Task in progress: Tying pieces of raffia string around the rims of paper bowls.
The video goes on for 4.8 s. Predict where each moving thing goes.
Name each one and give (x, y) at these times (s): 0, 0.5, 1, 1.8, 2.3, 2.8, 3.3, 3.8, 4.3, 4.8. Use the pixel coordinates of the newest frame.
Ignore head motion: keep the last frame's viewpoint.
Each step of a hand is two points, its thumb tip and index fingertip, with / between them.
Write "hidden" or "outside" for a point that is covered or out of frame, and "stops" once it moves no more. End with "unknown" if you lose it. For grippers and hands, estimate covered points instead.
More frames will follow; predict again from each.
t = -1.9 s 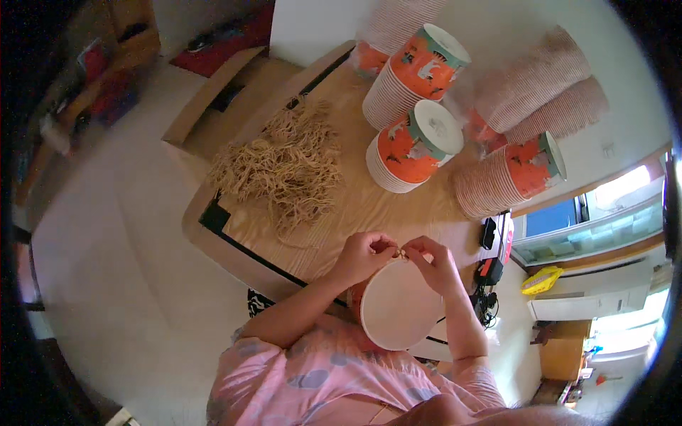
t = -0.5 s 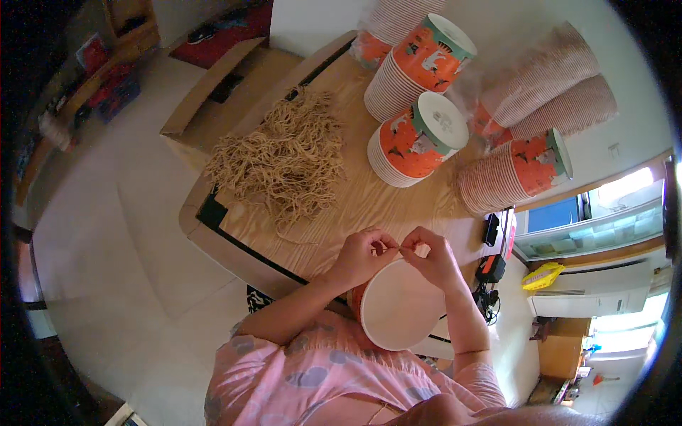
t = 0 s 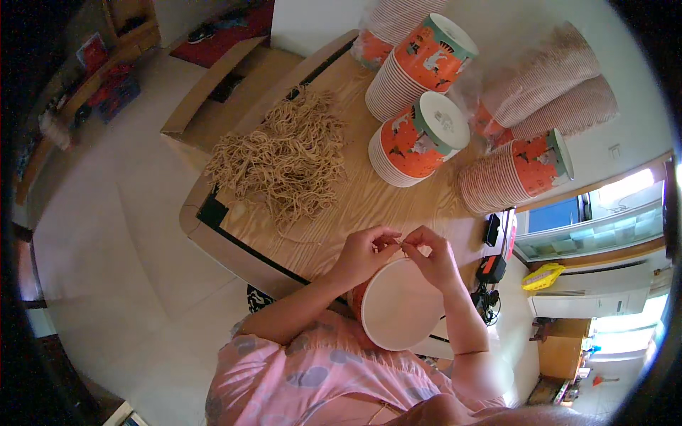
left hand: (399, 246)/(397, 238) (397, 248)/(395, 245) (404, 249)/(402, 247) (404, 253)/(404, 255) (399, 252)/(399, 254) stops
right hand: (405, 247)/(407, 244) (407, 247)/(408, 244) (413, 240)/(412, 242) (419, 241)/(415, 242) (420, 243)/(417, 243) (414, 252)/(414, 253) (433, 244)/(430, 250) (409, 256)/(408, 250) (407, 252)/(410, 247) (415, 251)/(414, 254)

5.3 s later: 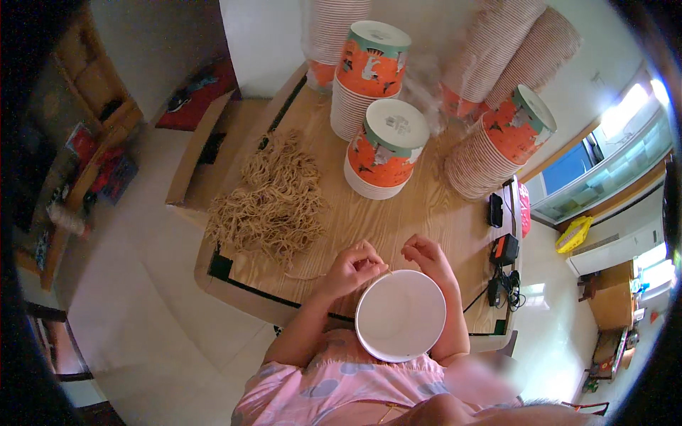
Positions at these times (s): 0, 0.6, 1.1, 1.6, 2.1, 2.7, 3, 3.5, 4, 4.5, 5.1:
left hand: (382, 264)/(378, 266) (386, 268)/(385, 263) (389, 262)/(391, 264) (382, 261)/(387, 259) (388, 262)/(391, 261) (385, 264)/(382, 261) (379, 266)/(378, 260) (373, 268)/(369, 261) (384, 267)/(383, 257) (379, 267)/(376, 261) (376, 262)/(376, 254)
right hand: (405, 249)/(405, 254) (404, 259)/(403, 258) (400, 269)/(401, 263) (401, 273)/(399, 264) (402, 274)/(398, 264) (405, 265)/(401, 258) (393, 265)/(391, 262) (392, 266)/(391, 267) (391, 267)/(390, 265) (394, 265)/(394, 264) (387, 261)/(387, 262)

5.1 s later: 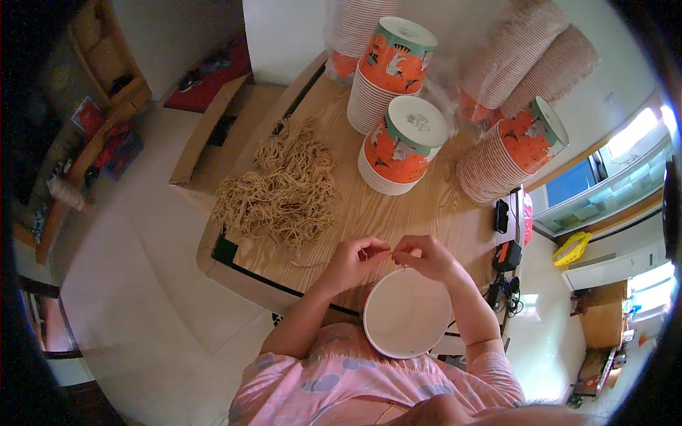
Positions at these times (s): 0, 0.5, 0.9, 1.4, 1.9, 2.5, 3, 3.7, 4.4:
left hand: (386, 257)/(386, 249) (385, 253)/(384, 250) (388, 254)/(385, 251) (390, 252)/(386, 252) (387, 246)/(388, 243) (387, 236)/(386, 233) (385, 238)/(387, 234) (389, 248)/(389, 241) (397, 254)/(392, 248)
right hand: (397, 257)/(396, 257) (399, 255)/(397, 256) (399, 251)/(397, 253) (399, 249)/(396, 253) (398, 253)/(396, 257) (403, 241)/(396, 247) (398, 238)/(396, 246) (402, 263)/(403, 268) (401, 248)/(403, 254)

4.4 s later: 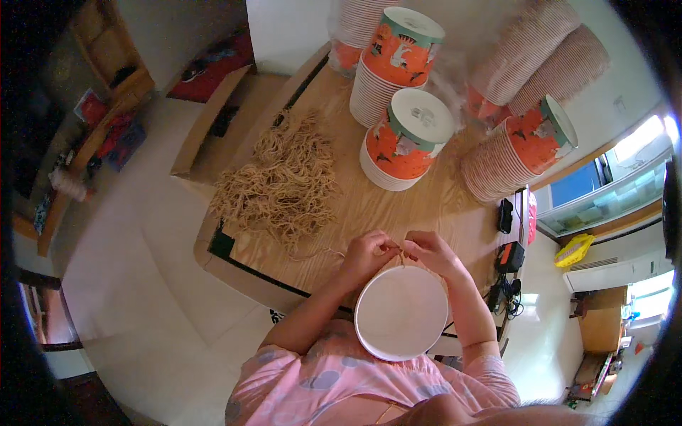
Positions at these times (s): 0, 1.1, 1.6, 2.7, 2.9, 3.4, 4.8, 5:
orange paper bowl with white inside: (401, 313) (403, 310) (399, 314) (394, 331) (400, 332) (398, 321) (407, 314) (385, 307)
piece of tan raffia string: (401, 256) (401, 256) (398, 261) (421, 295) (413, 313) (403, 317) (411, 311) (396, 282)
left hand: (396, 252)/(391, 246) (400, 253)/(393, 251) (386, 249)/(381, 249) (407, 291)/(407, 285) (418, 305)/(419, 301) (401, 288)/(407, 278) (376, 265)/(373, 243) (385, 263)/(382, 256)
right hand: (401, 246)/(403, 252) (404, 264)/(404, 260) (414, 270)/(408, 264) (424, 320)/(417, 308) (436, 281)/(416, 271) (449, 273)/(447, 273) (436, 260)/(437, 258) (429, 231)/(431, 232)

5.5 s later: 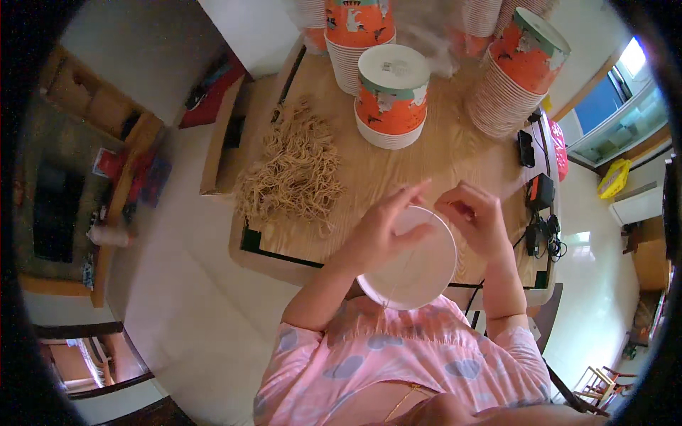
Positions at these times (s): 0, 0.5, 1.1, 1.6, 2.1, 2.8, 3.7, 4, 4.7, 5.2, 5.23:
piece of tan raffia string: (410, 250) (412, 267) (413, 272) (434, 261) (411, 257) (428, 228) (433, 236) (435, 223) (425, 220) stops
left hand: (424, 217)/(425, 191) (362, 293)/(356, 290) (380, 299)/(381, 293) (378, 296)/(378, 292) (426, 272)/(423, 218) (414, 232)/(412, 229) (434, 242)/(439, 217) (426, 225)/(424, 220) stops
right hand: (442, 207)/(444, 203) (440, 241)/(443, 237) (440, 245)/(442, 244) (515, 201)/(509, 203) (415, 252)/(414, 242) (444, 233)/(448, 225) (441, 238)/(442, 232) (446, 227)/(445, 222) (435, 218)/(431, 216) stops

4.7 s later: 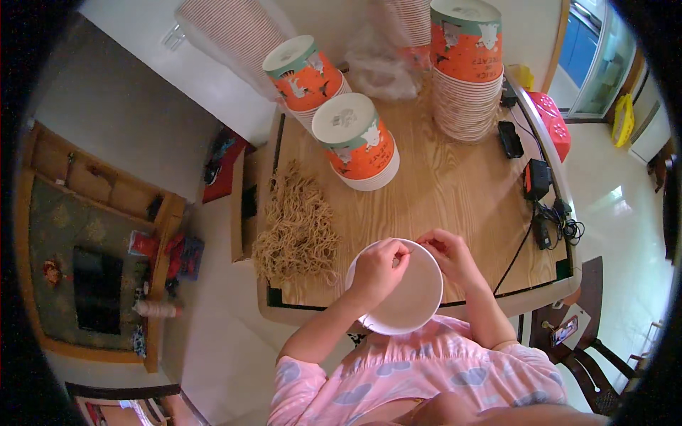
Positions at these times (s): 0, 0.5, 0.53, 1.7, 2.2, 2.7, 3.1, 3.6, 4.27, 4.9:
orange paper bowl with white inside: (395, 288) (394, 287) (394, 287) (414, 296) (418, 301) (424, 303) stops
left hand: (407, 255)/(402, 253) (407, 253)/(404, 252) (407, 253)/(404, 252) (407, 254)/(402, 250) (405, 242)/(404, 242) (408, 253)/(408, 254) (406, 252)/(406, 254) (406, 253)/(406, 257) (400, 267)/(402, 258) (408, 261)/(409, 255)
right hand: (422, 246)/(419, 245) (420, 245)/(417, 245) (420, 246)/(417, 245) (420, 240)/(411, 236) (412, 240)/(409, 237) (424, 211)/(420, 207) (412, 237)/(408, 232) (409, 228)/(418, 231) (410, 244)/(409, 241) (411, 239)/(411, 237)

